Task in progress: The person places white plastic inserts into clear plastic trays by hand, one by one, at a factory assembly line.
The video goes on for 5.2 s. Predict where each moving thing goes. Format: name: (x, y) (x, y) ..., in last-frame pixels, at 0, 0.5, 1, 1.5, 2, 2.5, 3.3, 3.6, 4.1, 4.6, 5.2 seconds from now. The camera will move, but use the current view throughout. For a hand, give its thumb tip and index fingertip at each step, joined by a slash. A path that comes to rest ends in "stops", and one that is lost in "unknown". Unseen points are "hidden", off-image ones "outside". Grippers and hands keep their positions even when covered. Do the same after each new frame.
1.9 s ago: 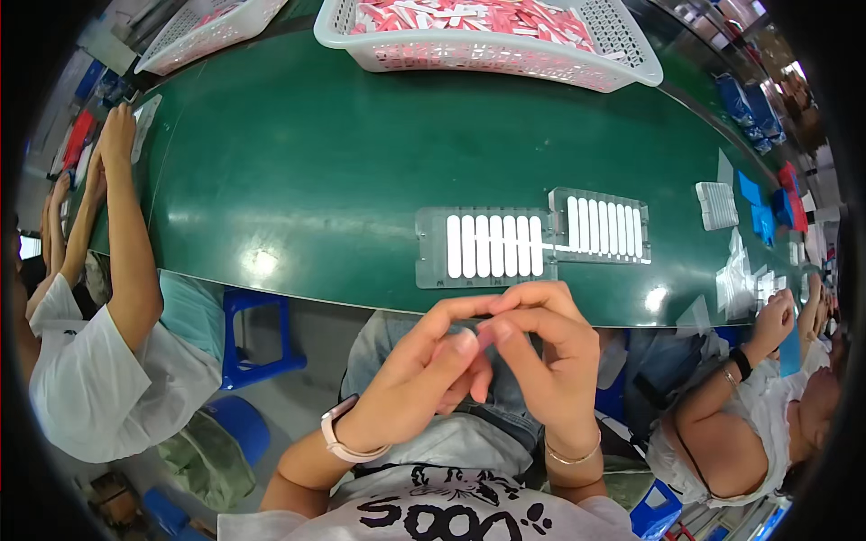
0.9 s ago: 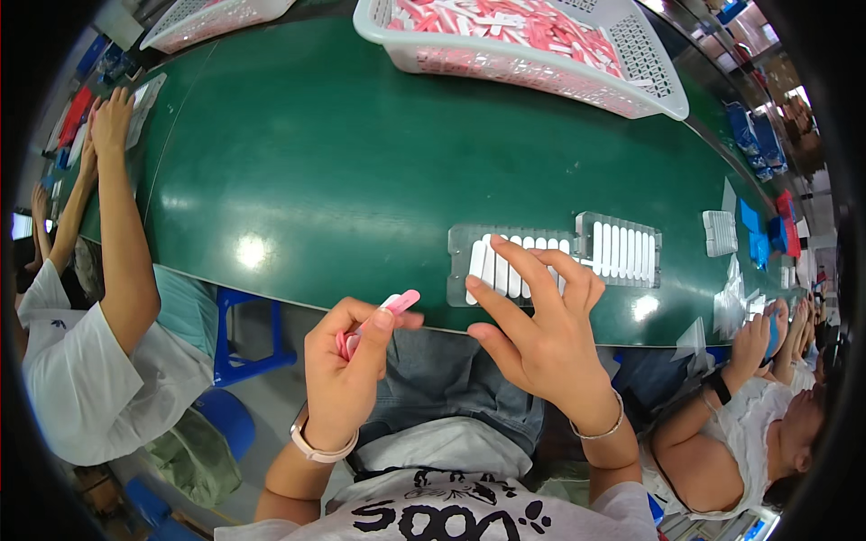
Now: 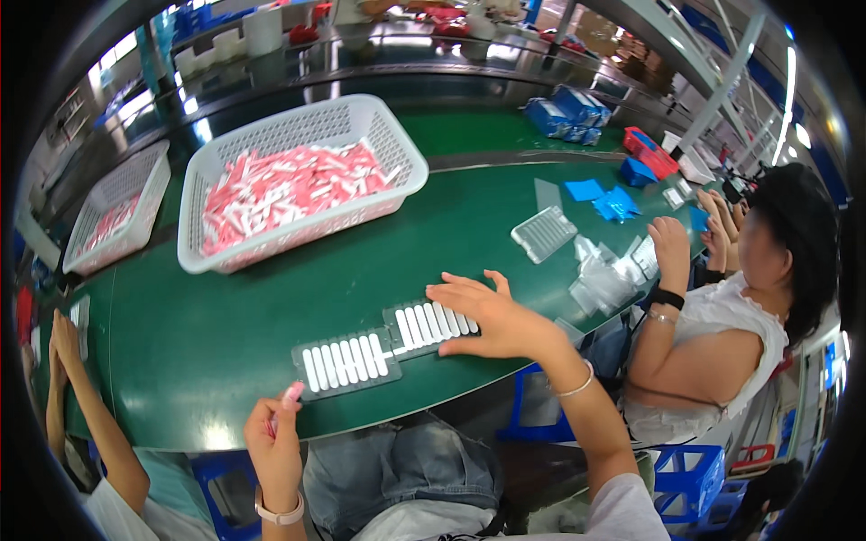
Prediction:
clear plastic tray: (432, 323) (500, 285) stops
clear plastic tray: (544, 234) (538, 220) (318, 389) stops
bunch of pink and white inserts: (283, 408) (363, 381) (287, 446) (313, 444) (290, 445) (304, 450) (313, 463) (325, 449) (312, 437) (302, 432) (304, 448)
white plastic insert: hidden hidden hidden (318, 412) (336, 373) (328, 371) stops
white plastic insert: hidden hidden hidden hidden (315, 421) (328, 442) (315, 376) stops
white plastic insert: hidden hidden hidden hidden hidden hidden hidden hidden (311, 430) (311, 381) (307, 384)
left hand: (285, 399)/(293, 414) (372, 367)/(378, 382) (303, 427)/(311, 429) (329, 428)/(340, 420) (317, 424)/(310, 416) (330, 438)/(326, 426) (253, 418)/(327, 405) (310, 426)/(355, 436) (311, 433)/(340, 451) (295, 427)/(325, 447) (318, 438)/(327, 445)
right hand: (449, 340)/(435, 293) (560, 239)/(541, 204) (366, 398)/(316, 350) (348, 411)/(343, 403) (370, 417)/(360, 393) (359, 448)/(347, 446) (327, 461)/(326, 446) (337, 435)/(336, 426) (342, 436)/(334, 423) (327, 364)/(326, 354) (333, 376)/(324, 364)

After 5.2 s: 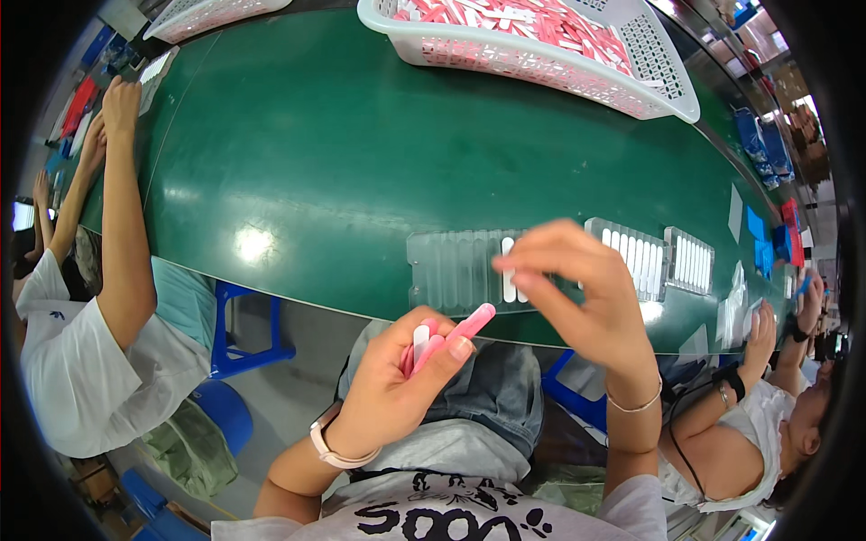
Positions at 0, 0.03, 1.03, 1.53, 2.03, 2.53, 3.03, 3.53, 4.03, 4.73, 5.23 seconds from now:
bunch of pink and white inserts: (432, 346) (430, 347) (423, 348) (444, 342) (417, 324) (411, 338) (410, 335) (418, 319) (431, 326) (448, 364) (424, 335)
white plastic insert: hidden hidden (491, 340) (476, 379) (507, 265) (506, 275) (483, 278) stops
white plastic insert: hidden hidden hidden hidden hidden (465, 315) (472, 323) (484, 267) (469, 276) stops
white plastic insert: hidden hidden hidden hidden hidden hidden hidden hidden hidden (452, 331) (459, 278)
white plastic insert: hidden hidden hidden hidden hidden hidden hidden (447, 363) (457, 367) (447, 404) (434, 389)
left hand: (466, 342)/(466, 352) (466, 341)/(465, 351) (466, 339)/(463, 354) (471, 330)/(467, 365) (429, 306)/(448, 335) (452, 328)/(434, 345) (453, 329)/(438, 346) (427, 308)/(448, 315) (448, 344)/(466, 323) (451, 387)/(471, 369) (436, 371)/(450, 354)
right hand: (521, 266)/(519, 246) (516, 286)/(507, 267) (511, 347)/(512, 320) (507, 410)/(495, 404) (539, 276)/(533, 270) (525, 258)/(523, 242) (495, 302)/(487, 268) (499, 258)/(513, 243) (485, 282)/(476, 236) (479, 340)/(454, 328) (475, 251)/(489, 240)

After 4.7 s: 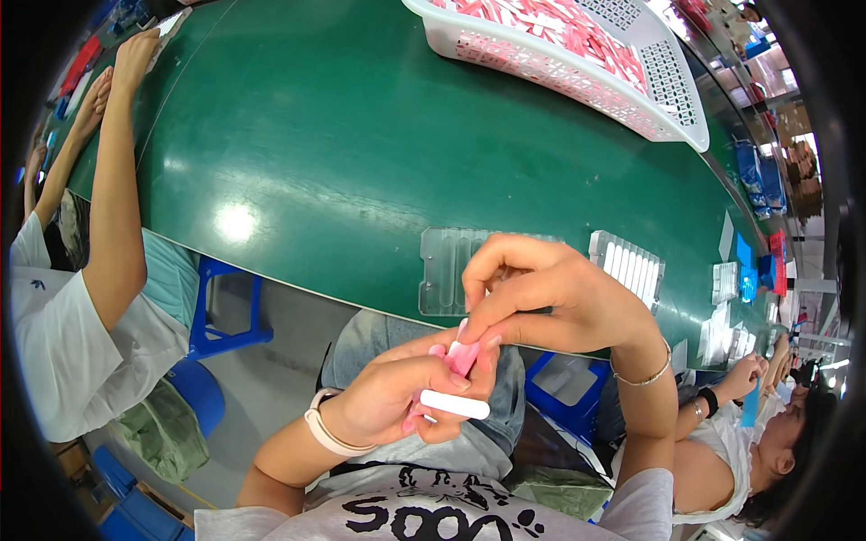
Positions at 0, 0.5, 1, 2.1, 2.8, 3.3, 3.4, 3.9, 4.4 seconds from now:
bunch of pink and white inserts: (456, 364) (433, 333) (433, 326) (444, 323) (450, 339) (391, 311) (394, 315) (423, 352) (396, 333)
white plastic insert: (464, 331) (470, 278) stops
white plastic insert: (455, 404) (441, 388) (445, 378) (462, 379) (489, 379) (466, 262) (463, 273) (460, 281) (460, 281)
left hand: (458, 387)/(479, 369) (443, 370)/(458, 353) (439, 360)/(454, 341) (459, 348)/(474, 342) (466, 350)/(482, 356) (411, 311)/(437, 301) (416, 313)/(437, 299) (443, 344)/(458, 300) (427, 326)/(441, 294)
right hand: (489, 341)/(467, 329) (489, 252)/(502, 243) (486, 256)/(495, 228) (473, 389)/(459, 378) (501, 385)/(492, 353) (471, 312)/(468, 284) (462, 319)/(464, 281) (478, 363)/(477, 359) (473, 389)/(472, 392)

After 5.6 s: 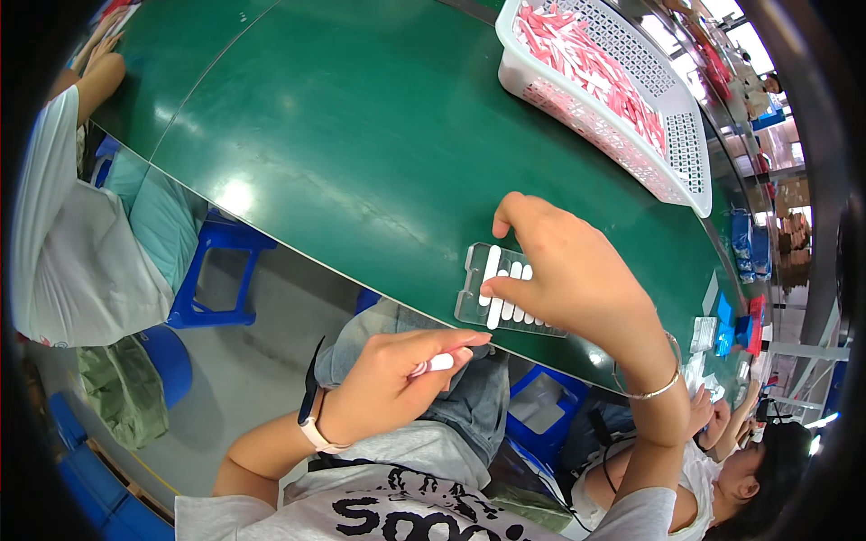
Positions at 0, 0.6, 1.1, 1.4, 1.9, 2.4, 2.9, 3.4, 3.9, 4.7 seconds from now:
clear plastic tray: (624, 318) (624, 318) (624, 318) (617, 317) (666, 339) stops
clear plastic tray: (516, 289) (516, 289) (516, 296) (516, 288) (611, 321) (631, 315) stops
clear plastic tray: hidden hidden (700, 333) (700, 333) (700, 333) (700, 333) (691, 326) (693, 277) (519, 268) (519, 268)
bunch of pink and white inserts: (436, 362) (475, 347) (422, 335) (413, 310) (536, 325) (548, 311) (497, 314) (504, 330) (455, 339) (494, 369)
white plastic insert: (498, 298) (493, 294) (620, 311) stops
white plastic insert: (489, 275) (615, 307) stops
left hand: (453, 362)/(481, 335) (440, 356)/(487, 307) (431, 332)/(446, 288) (433, 307)/(436, 273) (537, 330)/(542, 297) (558, 316)/(564, 287) (519, 273)/(517, 314) (527, 329)/(521, 356) (480, 344)/(484, 358) (502, 338)/(488, 395)
right hand: (496, 282)/(508, 240) (505, 287)/(515, 250) (581, 317)/(596, 248) (606, 345)/(624, 274) outside outside (685, 346)/(697, 313) (674, 313)/(711, 257) (512, 325)/(515, 275) (513, 384)/(522, 356)

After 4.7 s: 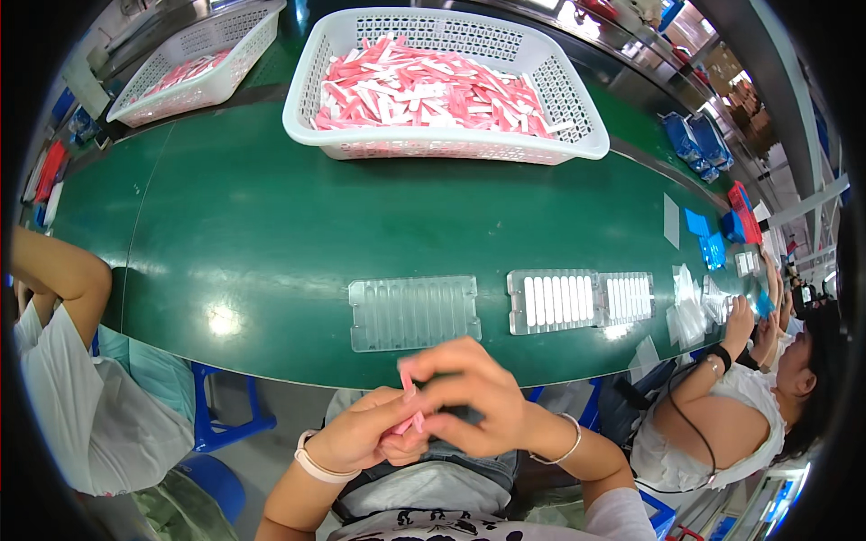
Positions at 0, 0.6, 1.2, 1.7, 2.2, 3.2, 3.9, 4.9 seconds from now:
bunch of pink and white inserts: (409, 415) (378, 406) (392, 384) (398, 392) (400, 382) (393, 380) (383, 387) (378, 408)
white plastic insert: (407, 384) (461, 315) (462, 321) (451, 338) stops
white plastic insert: hidden hidden hidden hidden (423, 359) (444, 339) hidden (442, 334)
white plastic insert: hidden hidden hidden hidden hidden hidden (413, 364) (437, 324)
left hand: (405, 386)/(413, 439) (384, 370)/(401, 416) (384, 354)/(398, 392) (395, 376)/(425, 404) (406, 373)/(439, 375) (406, 376)/(424, 376) (405, 373)/(425, 389) (328, 338)/(408, 337)
right hand: (424, 425)/(411, 402) (472, 298)/(467, 291) (465, 318)/(466, 291) (444, 347)/(429, 316) (454, 341)/(442, 329) (450, 318)/(454, 282) (432, 371)/(415, 357) (444, 324)/(458, 277)

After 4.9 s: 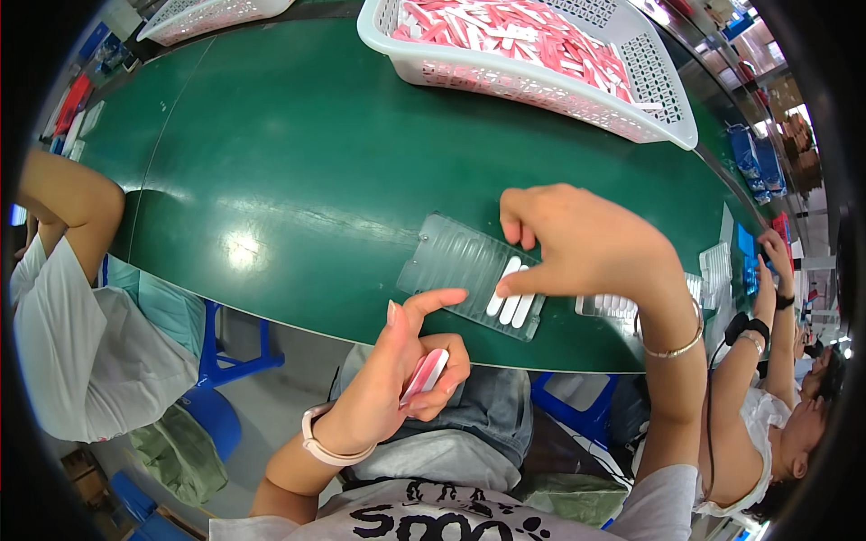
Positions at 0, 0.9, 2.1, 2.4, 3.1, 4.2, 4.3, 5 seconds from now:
bunch of pink and white inserts: (425, 376) (429, 369) (396, 351) (405, 370) (414, 361) (441, 407) (442, 392) (414, 390)
white plastic insert: hidden (451, 347) (490, 280) hidden hidden hidden (490, 289) (490, 289)
white plastic insert: hidden hidden (415, 329) (427, 352) (499, 274) (477, 283) stops
white plastic insert: hidden hidden hidden hidden hidden (450, 345) (476, 270) (467, 272)
left hand: (382, 287)/(467, 296) (426, 315)/(474, 336) (387, 330)/(382, 381) (419, 338)/(388, 393) (425, 314)/(408, 372) (444, 326)/(479, 379) (414, 306)/(482, 350) (322, 307)/(426, 290)
right hand: (510, 288)/(532, 238) (465, 326)/(468, 318) (497, 279)/(513, 243) (446, 343)/(432, 313) (511, 246)/(509, 233) (480, 324)/(476, 324) (493, 262)/(495, 259) (467, 265)/(493, 225)

